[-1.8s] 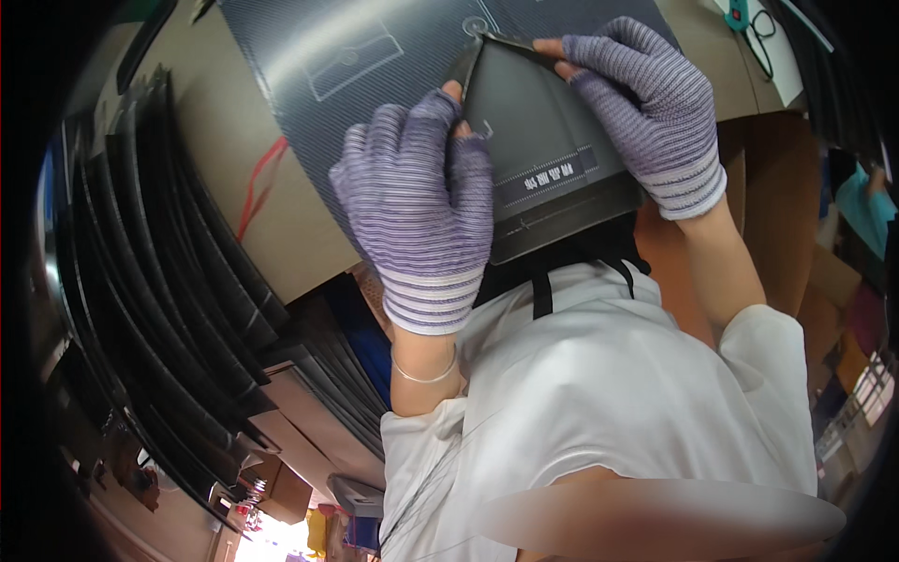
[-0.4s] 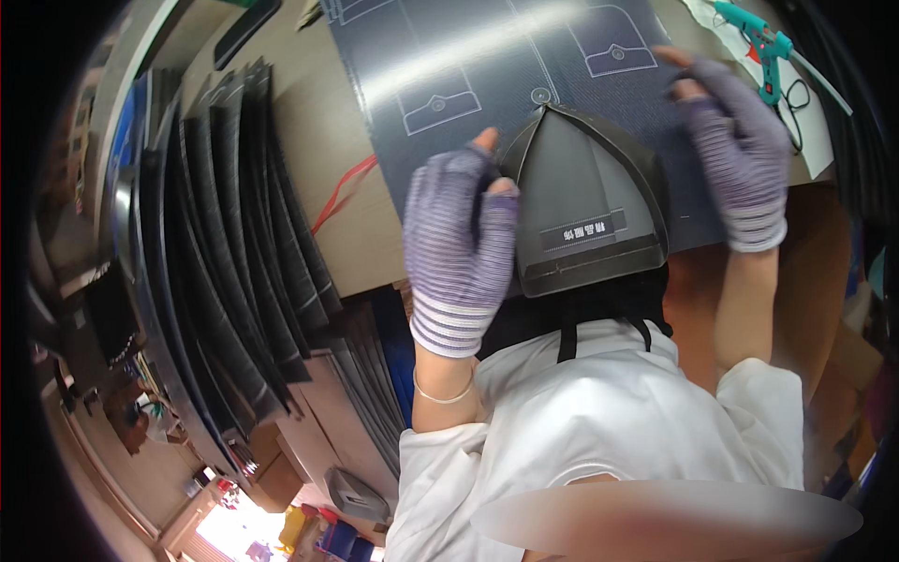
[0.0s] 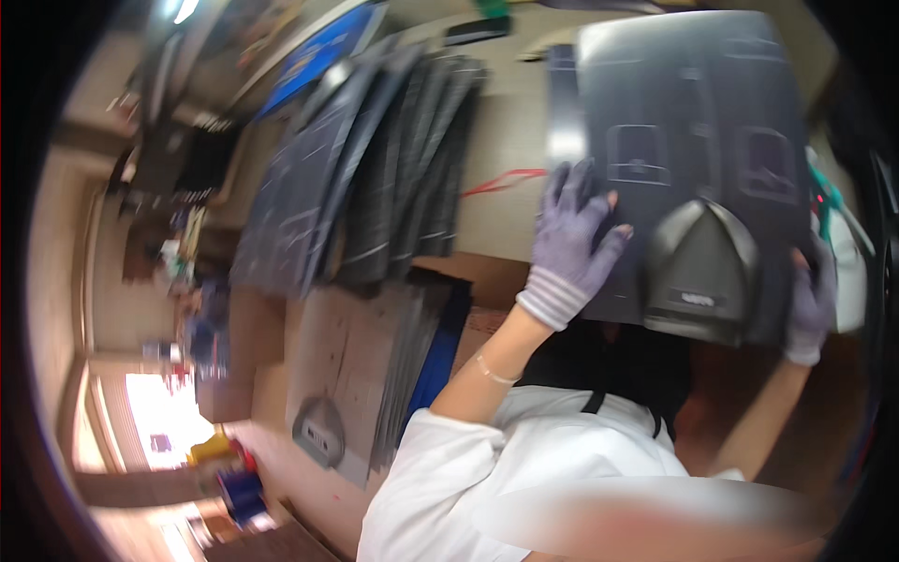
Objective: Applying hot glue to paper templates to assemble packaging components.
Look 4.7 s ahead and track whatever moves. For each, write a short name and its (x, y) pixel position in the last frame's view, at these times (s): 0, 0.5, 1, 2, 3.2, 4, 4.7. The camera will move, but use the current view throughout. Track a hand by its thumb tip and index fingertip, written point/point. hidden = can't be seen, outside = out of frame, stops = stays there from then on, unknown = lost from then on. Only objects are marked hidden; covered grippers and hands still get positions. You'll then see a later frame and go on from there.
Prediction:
navy shirt-print paper panel with collar: (695, 162) (462, 90) (303, 166) hidden hidden hidden hidden
dark paper collar strip with tan back: hidden hidden (632, 52) (630, 42) (680, 204) (685, 210) (679, 216)
teal hot glue gun: (825, 201) (825, 201) (825, 201) (825, 201) (873, 230) (867, 249) (718, 272)
left hand: (614, 230)/(606, 198) (389, 147)/(401, 121) (287, 125)/(286, 106) (600, 46)/(585, 34) (604, 242)/(615, 219) (607, 240)/(620, 218) (609, 248)/(617, 230)
right hand: (800, 254)/(810, 233) (828, 156)/(824, 141) (799, 202)/(796, 189) (808, 268)/(805, 261) (853, 236)/(857, 232) (854, 262)/(850, 247) (695, 285)/(723, 276)

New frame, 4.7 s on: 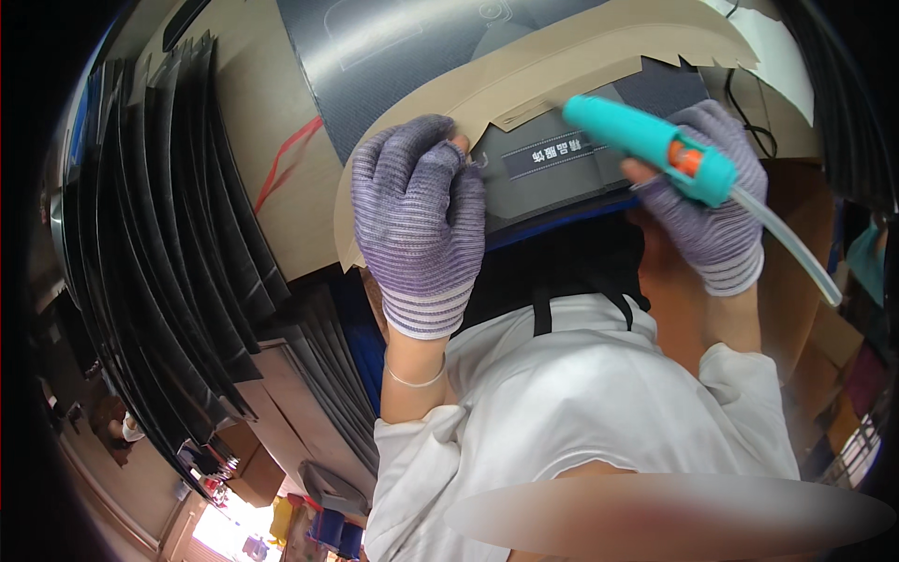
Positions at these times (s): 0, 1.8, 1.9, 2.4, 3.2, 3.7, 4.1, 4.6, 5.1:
dark paper collar strip with tan back: (548, 70) (544, 65) (539, 60) (567, 105) (531, 114) (561, 209) (557, 204) (570, 199) (569, 196)
teal hot glue gun: (653, 145) (732, 115) (745, 110) (767, 56) stops
left hand: (464, 170)/(463, 143) (450, 167)/(451, 140) (446, 166)/(444, 141) (348, 180)/(348, 154) (440, 173)/(420, 121) (485, 255)/(489, 234) (487, 252)/(479, 230) (478, 245)/(503, 221) (473, 237)/(503, 208)
right hand: (619, 169)/(657, 142) (704, 134)/(727, 114) (729, 127)/(750, 108) (766, 71)/(767, 62) (627, 89)/(611, 62) (670, 184)/(652, 183) (657, 173)/(639, 169) (679, 170)/(648, 153) (663, 173)/(645, 159)

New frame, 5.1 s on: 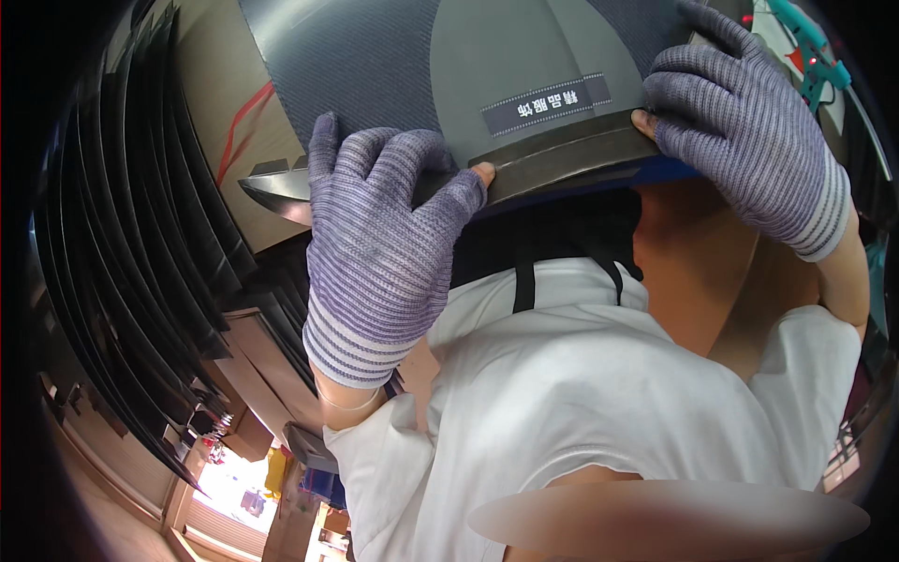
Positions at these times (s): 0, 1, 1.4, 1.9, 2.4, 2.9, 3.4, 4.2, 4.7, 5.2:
dark paper collar strip with tan back: (562, 157) (529, 169) (496, 187) (554, 162) (542, 168) (569, 165) (547, 172) (536, 163) (538, 147) (557, 164)
left hand: (446, 202)/(480, 172) (470, 223)/(475, 170) (468, 223)/(474, 166) (442, 218)/(459, 177) (368, 209)/(395, 156) (402, 179)/(419, 115) (405, 182)/(399, 114) (420, 63)/(399, 21) outside outside
right hand: (673, 146)/(653, 128) (617, 164)/(575, 144) (582, 181)/(558, 169) (705, 126)/(671, 94) (700, 149)/(664, 111) (714, 109)/(684, 95) (648, 96)/(618, 31) (589, 39)/outside outside (592, 15)/outside

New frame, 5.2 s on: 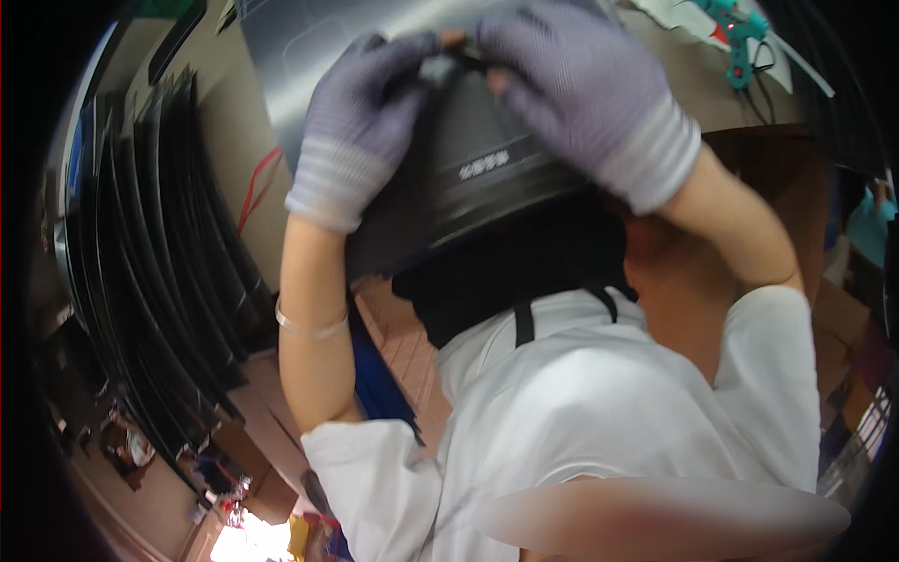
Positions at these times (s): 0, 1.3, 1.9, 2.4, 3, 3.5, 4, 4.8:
dark paper collar strip with tan back: (503, 205) (500, 219) (515, 210) (515, 221) (498, 229) (476, 232) (463, 228) (463, 243)
teal hot glue gun: (736, 25) (621, 21) outside (676, 6) (637, 138) (540, 144) (548, 118) (544, 199)
left hand: (421, 80)/(436, 49) (326, 138)/(300, 109) (338, 144)/(316, 106) (335, 134)/(310, 100) (319, 152)/(290, 123) (314, 177)/(271, 158) (330, 162)/(283, 144) (341, 160)/(292, 139)
right hand: (510, 76)/(487, 40) (585, 16)/outside outside unknown

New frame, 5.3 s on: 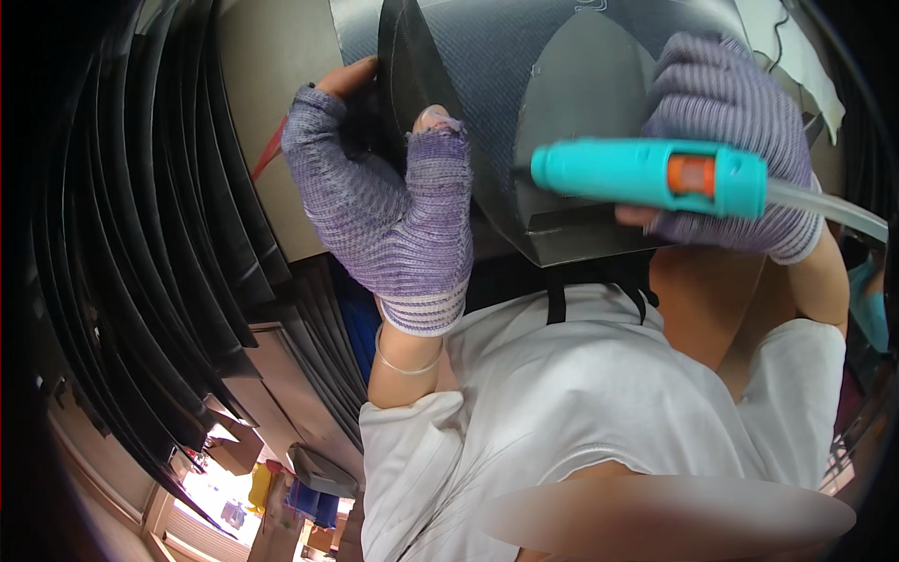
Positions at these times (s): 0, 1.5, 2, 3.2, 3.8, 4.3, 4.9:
dark paper collar strip with tan back: (597, 237) hidden (607, 237) (616, 228) (618, 232) (618, 228) (610, 222)
teal hot glue gun: (652, 174) (655, 123) (653, 121) (685, 65) (701, 46) (643, 23) (774, 75)
right hand: (643, 200)/(644, 132) (620, 163)/(657, 108) (621, 156)/(652, 105) (666, 96)/(693, 52) (661, 92)/(686, 47) (595, 107)/(614, 37) (747, 83)/(765, 60)

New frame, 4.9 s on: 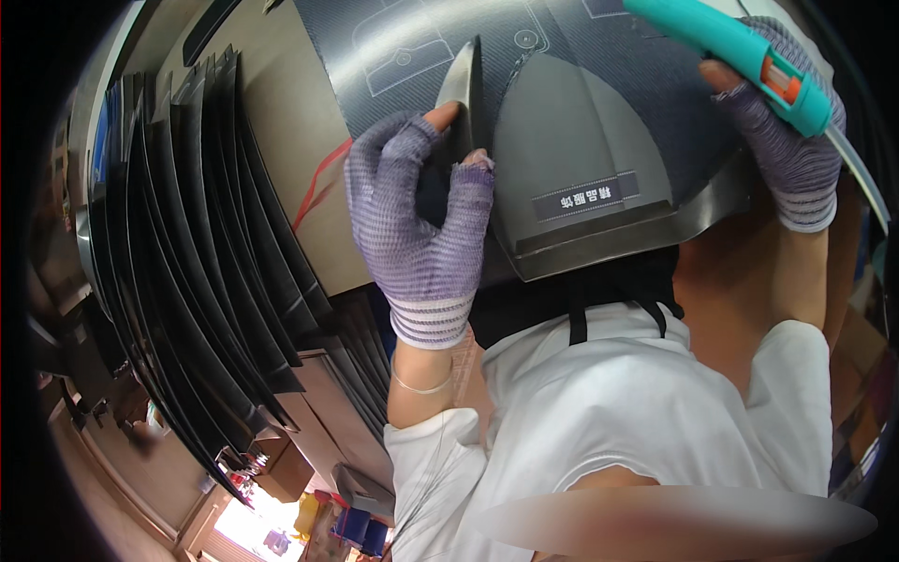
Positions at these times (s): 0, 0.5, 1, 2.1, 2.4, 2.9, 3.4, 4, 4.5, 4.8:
teal hot glue gun: (733, 53) (711, 64) (662, 51) (703, 84) (667, 63) (716, 99) (738, 129) (764, 164) (766, 146) (769, 187)
left hand: (476, 161)/(442, 115) (499, 169)/(483, 118) (494, 159)/(479, 138) (498, 162)/(481, 132) (495, 159)/(480, 131) (494, 155)/(482, 118) (482, 151)/(472, 115) (488, 151)/(474, 123) (471, 154)/(462, 128) (473, 145)/(469, 122)
right hand: (708, 72)/(722, 41) (660, 75)/(673, 36) (650, 97)/(664, 49) (698, 114)/(718, 79) (667, 102)/(674, 55) (724, 129)/(730, 87) (735, 172)/(740, 124) (755, 168)/(762, 125) (751, 167)/(760, 127) (729, 173)/(750, 134)

